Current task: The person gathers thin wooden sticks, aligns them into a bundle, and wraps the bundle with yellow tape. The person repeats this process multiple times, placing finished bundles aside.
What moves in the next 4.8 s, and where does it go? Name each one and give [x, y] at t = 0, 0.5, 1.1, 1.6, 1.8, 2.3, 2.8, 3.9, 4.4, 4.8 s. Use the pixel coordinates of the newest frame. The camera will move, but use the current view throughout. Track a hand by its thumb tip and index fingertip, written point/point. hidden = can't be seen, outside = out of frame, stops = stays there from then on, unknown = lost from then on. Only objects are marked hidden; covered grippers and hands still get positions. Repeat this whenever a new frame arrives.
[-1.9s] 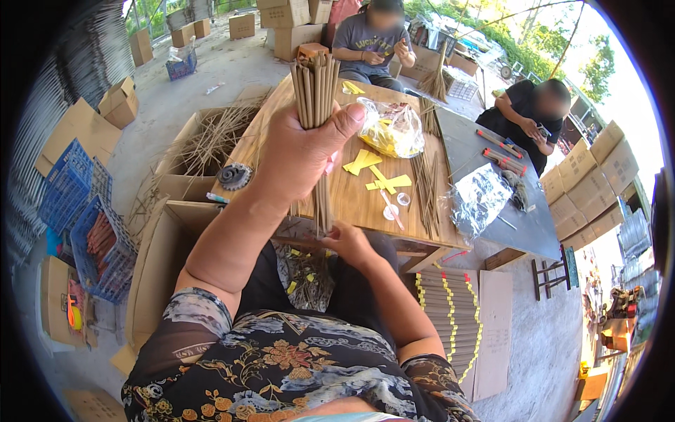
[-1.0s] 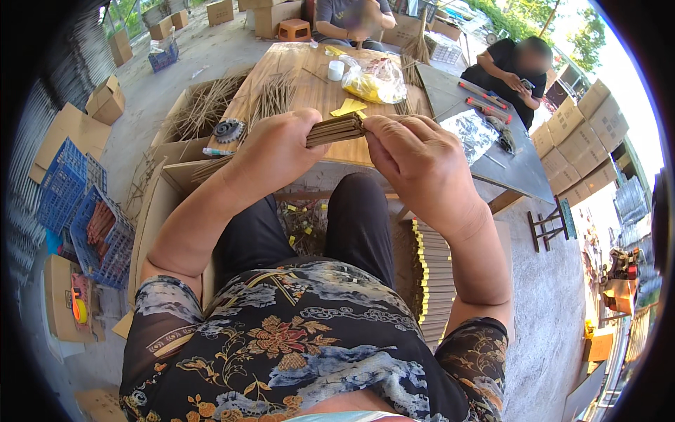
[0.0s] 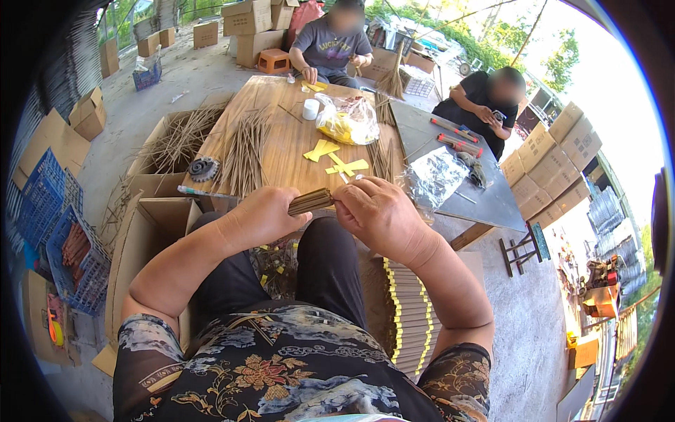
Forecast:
bundle of thin wooden sticks: [303, 204] [300, 198] [297, 196] [286, 177] [264, 148] [307, 108] [296, 115] [277, 171] [273, 186] [269, 183]
left hand: [307, 217]/[296, 206] [304, 210]/[294, 202] [303, 209]/[293, 201] [301, 190]/[287, 187] [306, 138]/[284, 150] [334, 100]/[319, 112] [316, 105]/[306, 118] [287, 121]/[280, 137] [274, 123]/[269, 142] [273, 131]/[265, 153]
right hand: [344, 208]/[351, 204] [344, 201]/[348, 197] [338, 201]/[345, 197] [346, 201]/[352, 197] [324, 206]/[332, 193] [285, 151]/[291, 139] [280, 157]/[286, 148] [268, 204]/[277, 214] [259, 209]/[266, 216] [259, 211]/[269, 217]

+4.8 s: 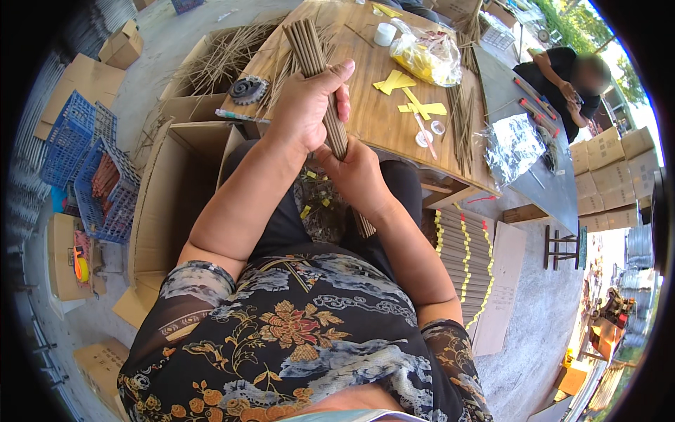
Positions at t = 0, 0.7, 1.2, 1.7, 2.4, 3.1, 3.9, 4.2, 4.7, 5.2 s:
bundle of thin wooden sticks: [332, 121] [324, 126] [320, 128] [315, 128] [315, 129] [295, 107] [395, 158] [403, 147] [408, 154] [414, 154]
left hand: [345, 55]/[332, 82] [320, 49]/[315, 72] [320, 56]/[313, 82] [302, 43]/[299, 69] [306, 51]/[299, 80] [294, 33]/[286, 68] [386, 200]/[397, 176] [379, 183]/[383, 146] [388, 164]/[388, 147] [396, 190]/[392, 179]
right hand: [314, 154]/[326, 162] [314, 162]/[329, 173] [310, 164]/[327, 174] [312, 168]/[328, 177] [314, 165]/[325, 171] [320, 180]/[331, 180] [400, 126]/[392, 137] [426, 109]/[418, 119] [434, 115]/[426, 124] [448, 106]/[437, 135]

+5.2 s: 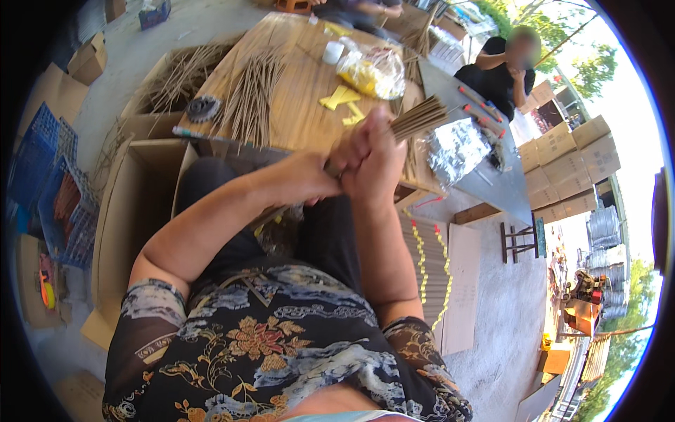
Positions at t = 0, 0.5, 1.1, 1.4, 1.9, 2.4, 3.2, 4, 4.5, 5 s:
bundle of thin wooden sticks: [353, 156] [349, 152] [358, 165] [351, 151] [355, 159] [363, 137] [341, 76] [356, 87] [351, 81] [351, 107]
left hand: [340, 192]/[336, 183] [343, 171]/[341, 159] [339, 200]/[341, 190] [345, 169]/[340, 158] [338, 202]/[340, 191] [356, 165]/[358, 150] [345, 96]/[348, 84] [353, 109]/[353, 99] [357, 109]/[356, 95] [346, 129]/[337, 119]
right hand: [381, 109]/[372, 136] [375, 106]/[369, 126] [385, 124]/[367, 152] [388, 106]/[374, 137] [361, 123]/[354, 132] [357, 103]/[354, 117] [327, 51]/[330, 68] [345, 56]/[343, 75] [340, 51]/[340, 61] [375, 59]/[370, 85]

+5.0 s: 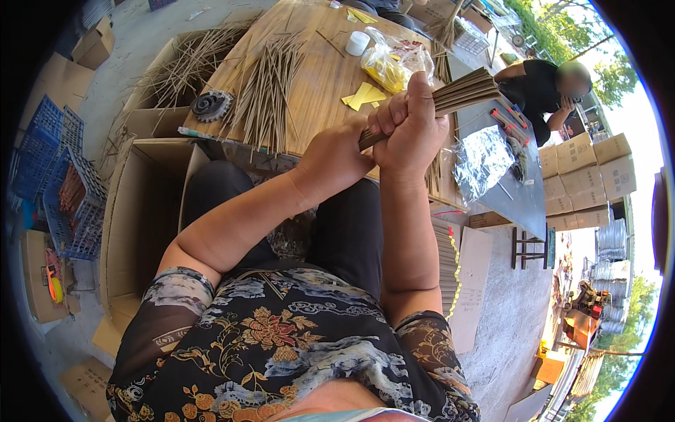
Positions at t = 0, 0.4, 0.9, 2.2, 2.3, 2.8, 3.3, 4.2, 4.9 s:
bundle of thin wooden sticks: [385, 129] [383, 149] [370, 157] [328, 220] [325, 222] [327, 213] [312, 172] [277, 142] [272, 154]
left hand: [376, 150]/[366, 136] [370, 178]/[367, 172] [355, 185]/[350, 171] [315, 203]/[329, 234] [312, 209]/[324, 238] [301, 210]/[307, 239] [290, 183]/[298, 209] [255, 159]/[264, 182] [250, 166]/[263, 192]
right hand: [421, 78]/[412, 110] [426, 98]/[415, 125] [400, 108]/[395, 135] [368, 142]/[366, 175] [362, 147]/[359, 174] [346, 149]/[341, 171] [333, 109]/[316, 113] [353, 118]/[355, 120] [345, 129]/[349, 134]

